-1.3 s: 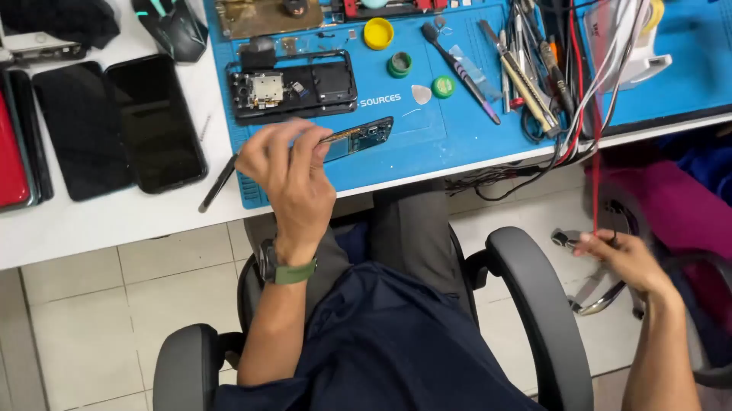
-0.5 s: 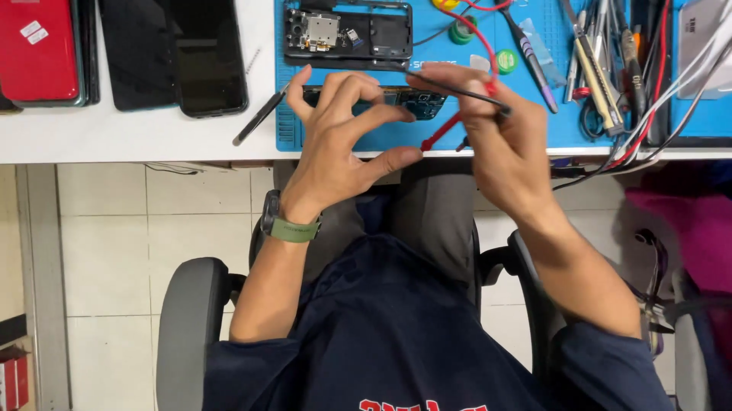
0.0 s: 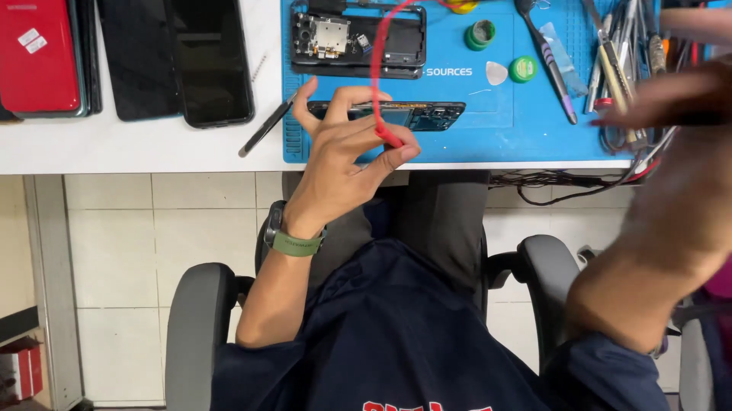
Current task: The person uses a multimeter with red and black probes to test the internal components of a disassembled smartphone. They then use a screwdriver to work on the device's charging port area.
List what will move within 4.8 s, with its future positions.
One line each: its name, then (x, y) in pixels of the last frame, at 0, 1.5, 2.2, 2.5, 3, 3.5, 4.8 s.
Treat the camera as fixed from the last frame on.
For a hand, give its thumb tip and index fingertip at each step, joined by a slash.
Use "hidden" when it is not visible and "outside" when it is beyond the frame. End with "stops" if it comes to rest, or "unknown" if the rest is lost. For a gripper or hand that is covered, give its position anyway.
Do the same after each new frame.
opened smartphone with exposed circuit board: (387, 115) (382, 89) (373, 88) stops
red multimeter probe: (391, 137) (360, 139) (360, 141) (361, 138) stops
black multimeter probe with red collar: (640, 112) (563, 111) (493, 66) (477, 76) (467, 73) (468, 76) (473, 79)
left hand: (416, 148)/(405, 164) (402, 102)/(405, 105) (394, 101)/(405, 103) (389, 105)/(404, 103) (393, 102)/(402, 102) (385, 103)/(401, 103) (383, 99)/(405, 102)
right hand: outside/(669, 25) (512, 110)/(514, 92) (435, 76)/(436, 76) (426, 86)/(428, 86) (418, 85)/(421, 79) (416, 85)/(420, 80) (422, 84)/(424, 84)

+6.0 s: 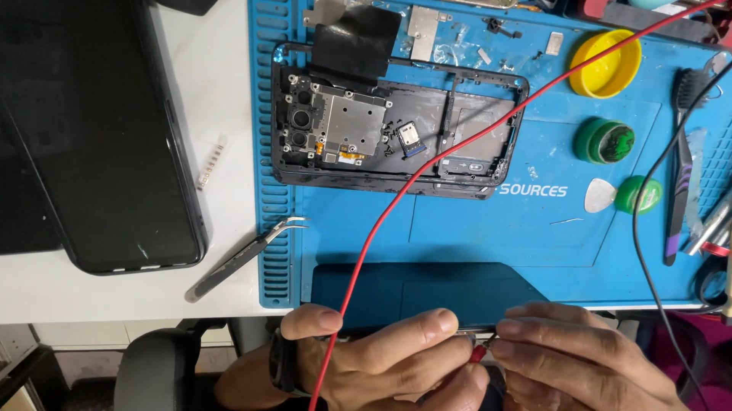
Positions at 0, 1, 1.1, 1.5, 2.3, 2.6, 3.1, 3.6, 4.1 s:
right hand: (515, 398)/(498, 340) (502, 384)/(497, 338) (502, 388)/(495, 339) (502, 387)/(495, 340) (500, 377)/(494, 341) (502, 387)/(493, 341) (497, 384)/(489, 350) (509, 392)/(496, 340) (506, 400)/(495, 342)

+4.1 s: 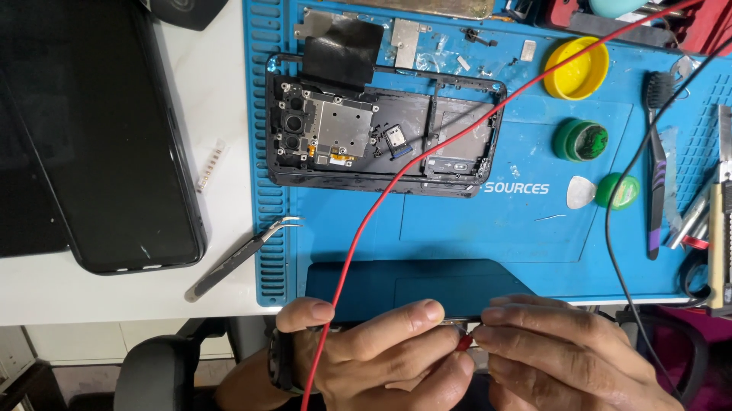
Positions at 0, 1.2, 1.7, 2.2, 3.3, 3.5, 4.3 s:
opened smartphone with exposed circuit board: (412, 323) (436, 371) (402, 328) (406, 322) (405, 321) (404, 323) (409, 349)
red multimeter probe: (461, 346) (484, 399) (423, 398) (456, 348) (455, 350) (455, 353) (475, 381)
black multimeter probe with red collar: hidden outside (598, 403) (583, 391) (582, 405) (581, 408) outside
left hand: (444, 376)/(462, 362) outside/(486, 408) (420, 398)/(452, 377) (440, 377)/(457, 368) (427, 392)/(456, 367) (423, 398)/(456, 369) outside/(475, 397)
right hand: (496, 386)/(484, 329) outside (512, 378)/(518, 357) (492, 361)/(509, 351) (486, 375)/(503, 352) (486, 374)/(503, 353) outside/(519, 392)

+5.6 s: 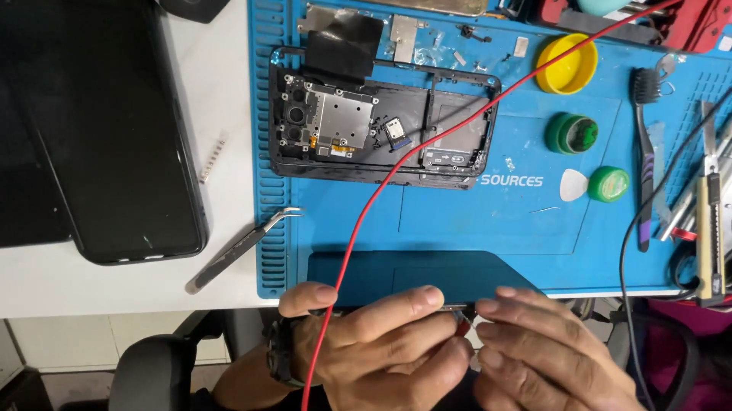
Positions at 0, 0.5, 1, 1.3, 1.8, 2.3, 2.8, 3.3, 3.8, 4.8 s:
right hand: (486, 392)/(483, 346) (466, 392)/(464, 342) (475, 373)/(469, 336) (474, 385)/(465, 345) (474, 389)/(468, 344) (467, 386)/(463, 346) (464, 380)/(463, 344) (462, 374)/(468, 343) (465, 378)/(466, 344) (470, 382)/(468, 343)

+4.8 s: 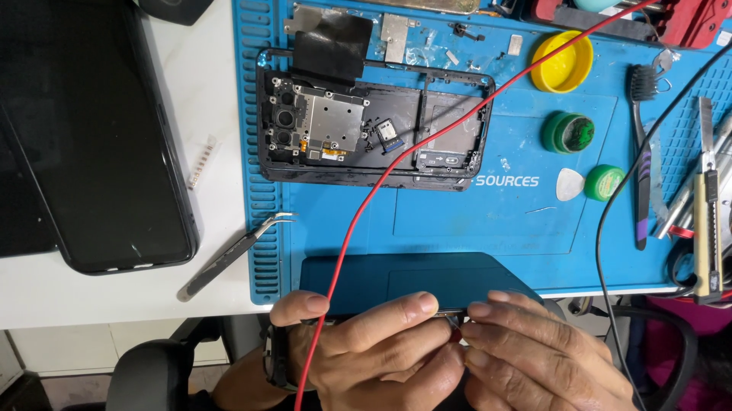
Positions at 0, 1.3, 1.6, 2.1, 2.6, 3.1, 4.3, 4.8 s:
opened smartphone with exposed circuit board: (405, 315) (404, 317) (403, 321) (428, 352) (406, 324) (400, 315) stops
red multimeter probe: (455, 335) (456, 341) (459, 354) (431, 386) outside (447, 329) stops
left hand: (431, 381)/(455, 358) (433, 376)/(453, 362) (428, 403)/(452, 375) (463, 399)/(474, 380) (437, 401)/(465, 375) (430, 374)/(451, 343) stops
right hand: (465, 388)/(462, 348) (465, 389)/(470, 345) (457, 397)/(467, 354) outside/(495, 400) (511, 390)/(515, 369) (495, 374)/(476, 337) (480, 371)/(474, 334) (477, 373)/(470, 340)

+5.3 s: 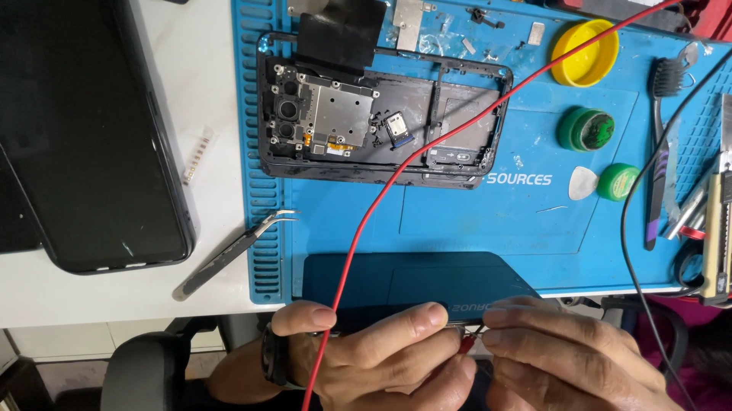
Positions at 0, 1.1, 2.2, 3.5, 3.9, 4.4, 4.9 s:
opened smartphone with exposed circuit board: (412, 328) (412, 327) (430, 365) (436, 342) (438, 319) (441, 326) (434, 332)
red multimeter probe: (464, 346) (466, 349) hidden outside outside outside outside
left hand: (439, 390)/(463, 362) (440, 391)/(463, 367) outside/(479, 392) (470, 370)/(476, 384) (466, 360)/(476, 369) (471, 373)/(475, 375) (462, 386)/(473, 382)
right hand: (484, 390)/(483, 348) (498, 387)/(487, 340) outside (576, 402)/(568, 403) (647, 297)/(670, 288) (576, 373)/(587, 380) (538, 340)/(548, 372)

